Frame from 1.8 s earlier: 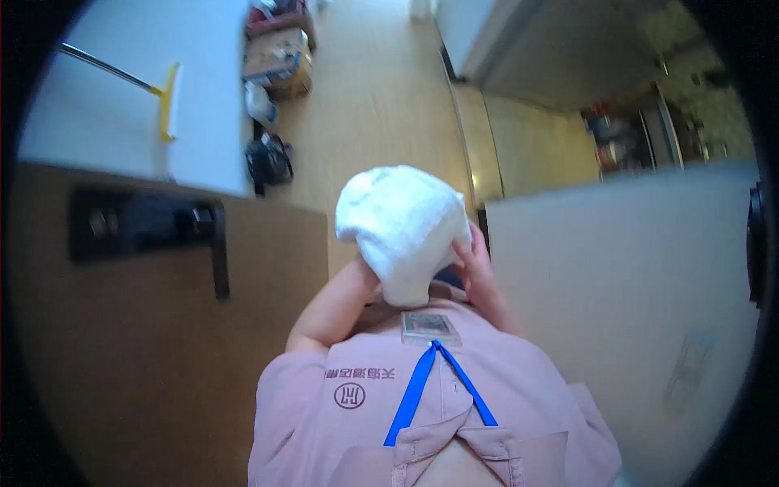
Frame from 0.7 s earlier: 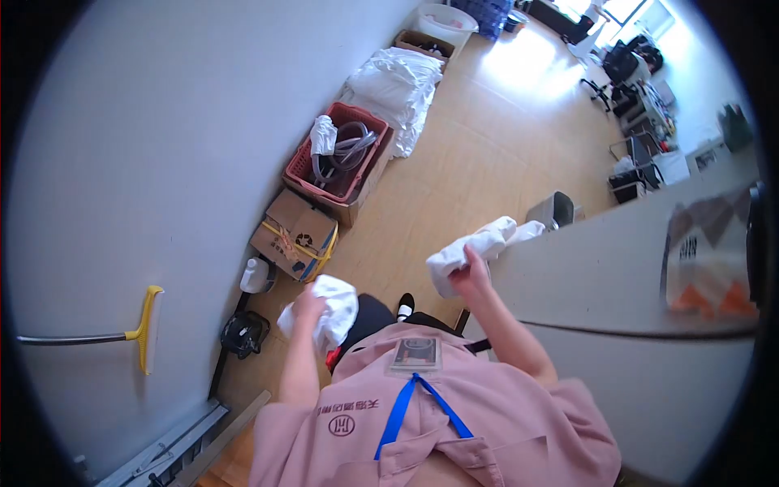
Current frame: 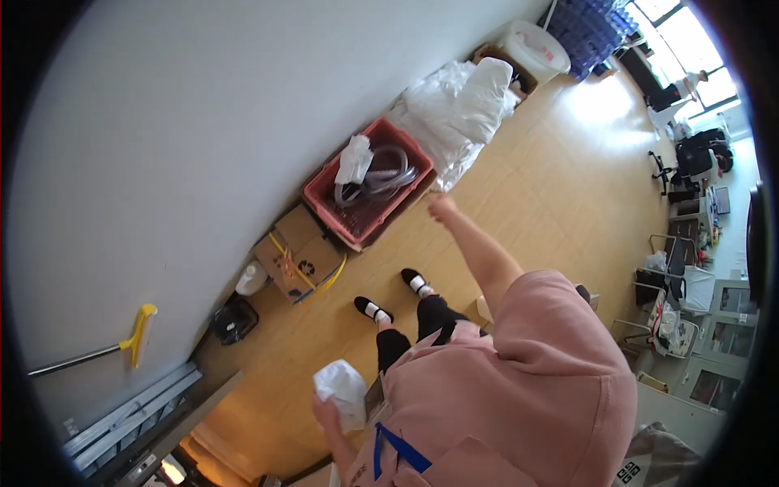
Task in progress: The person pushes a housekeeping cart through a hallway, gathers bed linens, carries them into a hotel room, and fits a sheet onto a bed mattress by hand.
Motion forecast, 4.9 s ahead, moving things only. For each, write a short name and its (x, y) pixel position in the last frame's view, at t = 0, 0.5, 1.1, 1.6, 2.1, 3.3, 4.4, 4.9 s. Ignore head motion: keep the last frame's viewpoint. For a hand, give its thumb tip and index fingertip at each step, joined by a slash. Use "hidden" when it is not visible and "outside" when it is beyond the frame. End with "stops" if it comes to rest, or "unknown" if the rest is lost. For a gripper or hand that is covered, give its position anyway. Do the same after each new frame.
crumpled white cloth: (342, 392) (389, 454) outside outside outside outside outside outside
left hand: (332, 397)/(321, 390) (373, 464)/(369, 462) outside outside outside outside outside outside
right hand: (430, 202)/(429, 204) (328, 374)/(326, 364) (237, 452)/(237, 445) (207, 466)/(208, 460) (175, 483)/(174, 478) outside outside outside

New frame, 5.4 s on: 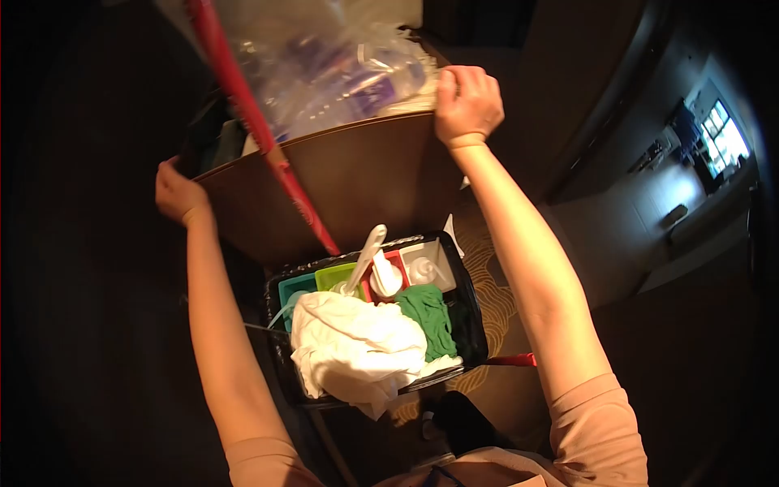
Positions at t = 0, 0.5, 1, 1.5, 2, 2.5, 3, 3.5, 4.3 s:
housekeeping cart: (335, 164) (312, 170) (357, 153) (342, 162) (336, 145) (302, 157) (289, 175) (316, 158) (306, 177)
left hand: (162, 161)/(176, 156) (159, 173)/(170, 165) (155, 181)/(163, 178) (152, 189)/(162, 183) (144, 196)/(153, 186) (146, 214)/(153, 198) (148, 213)/(157, 198) (149, 219)/(151, 200) (154, 216)/(158, 203)
right hand: (445, 74)/(448, 76) (446, 83)/(453, 81) (429, 79)/(426, 76) (437, 86)/(434, 82) (440, 85)/(435, 79) (445, 99)/(448, 89) (425, 93)/(426, 83) (430, 90)/(423, 84) (430, 87)/(428, 87)

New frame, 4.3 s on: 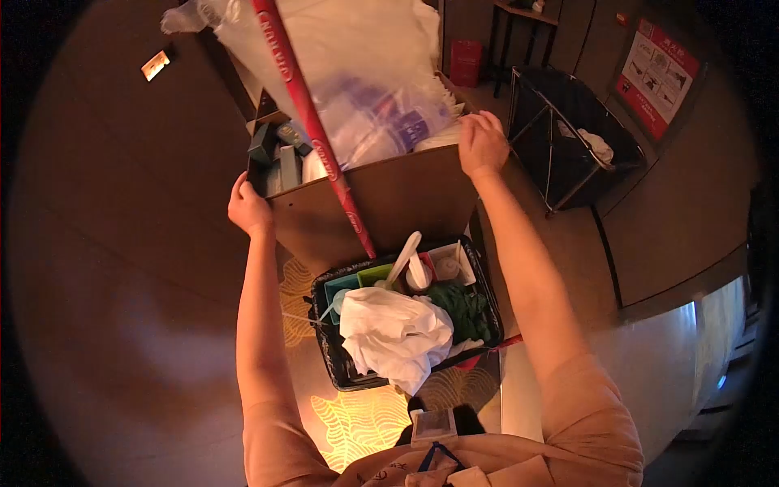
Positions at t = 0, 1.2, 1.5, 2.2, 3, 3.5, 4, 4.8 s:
housekeeping cart: (365, 183) (367, 166) (376, 156) (372, 159) (351, 157) (341, 163) (267, 178) (231, 144)
left hand: (247, 182)/(249, 174) (251, 188)/(252, 172) (248, 185)/(248, 171) (249, 197)/(250, 181) (238, 202)/(238, 181) (240, 208)/(255, 193) (286, 218)/(291, 206) (169, 183)/(174, 181)
right hand: (468, 121)/(469, 120) (465, 123)/(467, 125) (465, 125)/(470, 128) (447, 123)/(452, 124) (436, 109)/(438, 108) (429, 113)/(435, 107) (378, 135)/(381, 112) (245, 131)/(242, 113)

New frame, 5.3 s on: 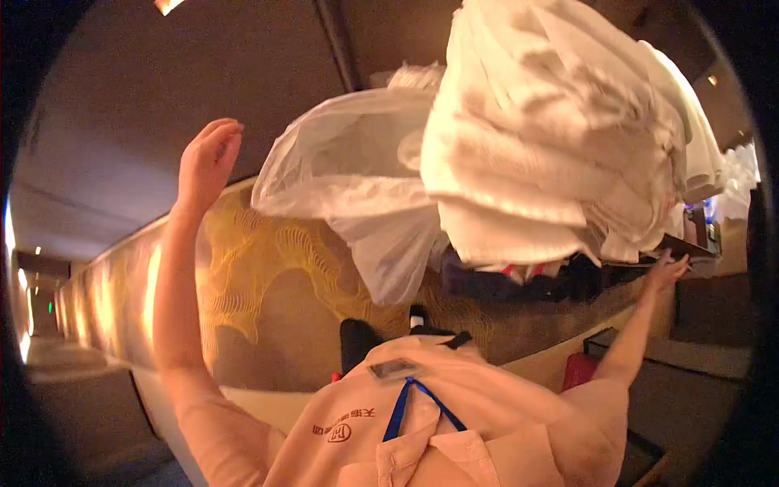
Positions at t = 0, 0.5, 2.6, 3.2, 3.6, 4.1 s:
housekeeping cart: (560, 195) (446, 125) (448, 119) (504, 80) (508, 74) (517, 104)
left hand: (236, 137)/(239, 129) (378, 56)/(379, 54) (497, 63)/(501, 58) (478, 46)/(493, 43) (479, 50)/(492, 48) (481, 55)/(493, 53)
right hand: (672, 251)/(687, 254) (385, 200)/(389, 185) (529, 138)/(558, 149) (533, 137)/(554, 143) (526, 130)/(552, 128) (549, 188)/(566, 202)

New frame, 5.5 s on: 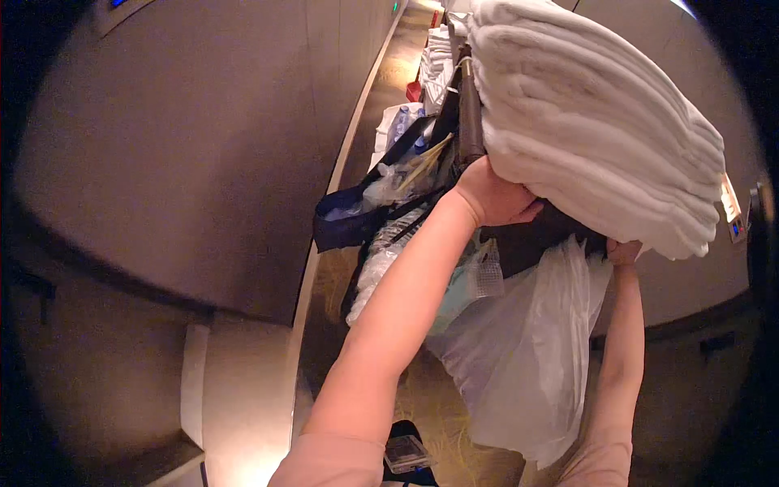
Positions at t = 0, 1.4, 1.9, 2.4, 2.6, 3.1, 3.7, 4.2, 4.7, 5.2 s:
housekeeping cart: (517, 183) (574, 209) (557, 203) (574, 214) (561, 211) (548, 199) (546, 204) (541, 196) (542, 199) (505, 198)
right hand: (606, 228)/(618, 207) (602, 230)/(625, 197) (600, 229)/(619, 201) (599, 231)/(625, 202) (589, 233)/(606, 205) (598, 233)/(615, 210) (601, 232)/(620, 212) (595, 230)/(620, 207) (598, 230)/(620, 206) (601, 235)/(618, 220)

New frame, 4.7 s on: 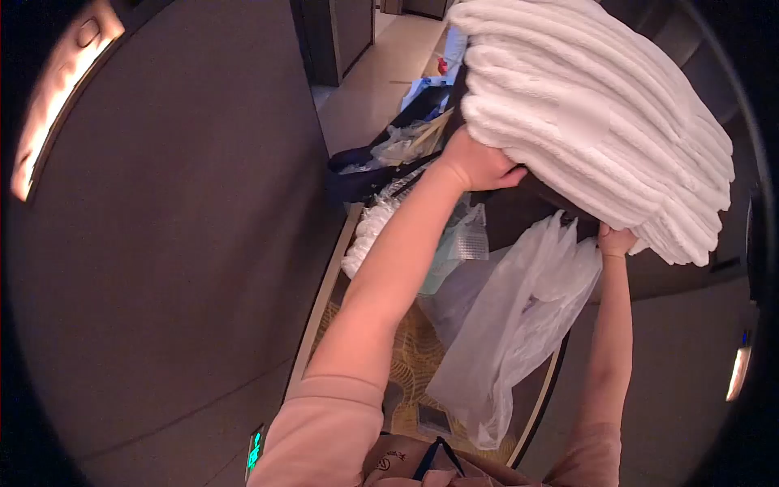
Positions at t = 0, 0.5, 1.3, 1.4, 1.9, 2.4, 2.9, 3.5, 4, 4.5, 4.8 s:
housekeeping cart: (536, 170) (504, 167) (465, 130) (472, 128) (496, 171) (438, 79) (485, 301) (485, 301) (485, 301) (485, 301) hidden
folded white sheet: hidden hidden hidden hidden (408, 141) (408, 141) (408, 141) (408, 130) (389, 97) (326, 29) (286, 9)
left hand: (521, 174)/(529, 150) (519, 175)/(526, 147) (500, 193)/(522, 130) (478, 191)/(510, 128) (350, 157)/(378, 131) (289, 66)/(295, 64) (327, 62)/(330, 64) (330, 89)/(330, 91) (324, 63)/(324, 67) (297, 38)/(301, 51) (257, 26)/(273, 25)
right hand: (598, 213)/(624, 192) (604, 219)/(624, 208) (606, 244)/(617, 234) (602, 248)/(613, 239) (587, 264)/(601, 263) (423, 80)/(450, 90) (390, 117)/(392, 127) (401, 130)/(399, 141) (377, 94)/(370, 96) outside/(334, 6) outside

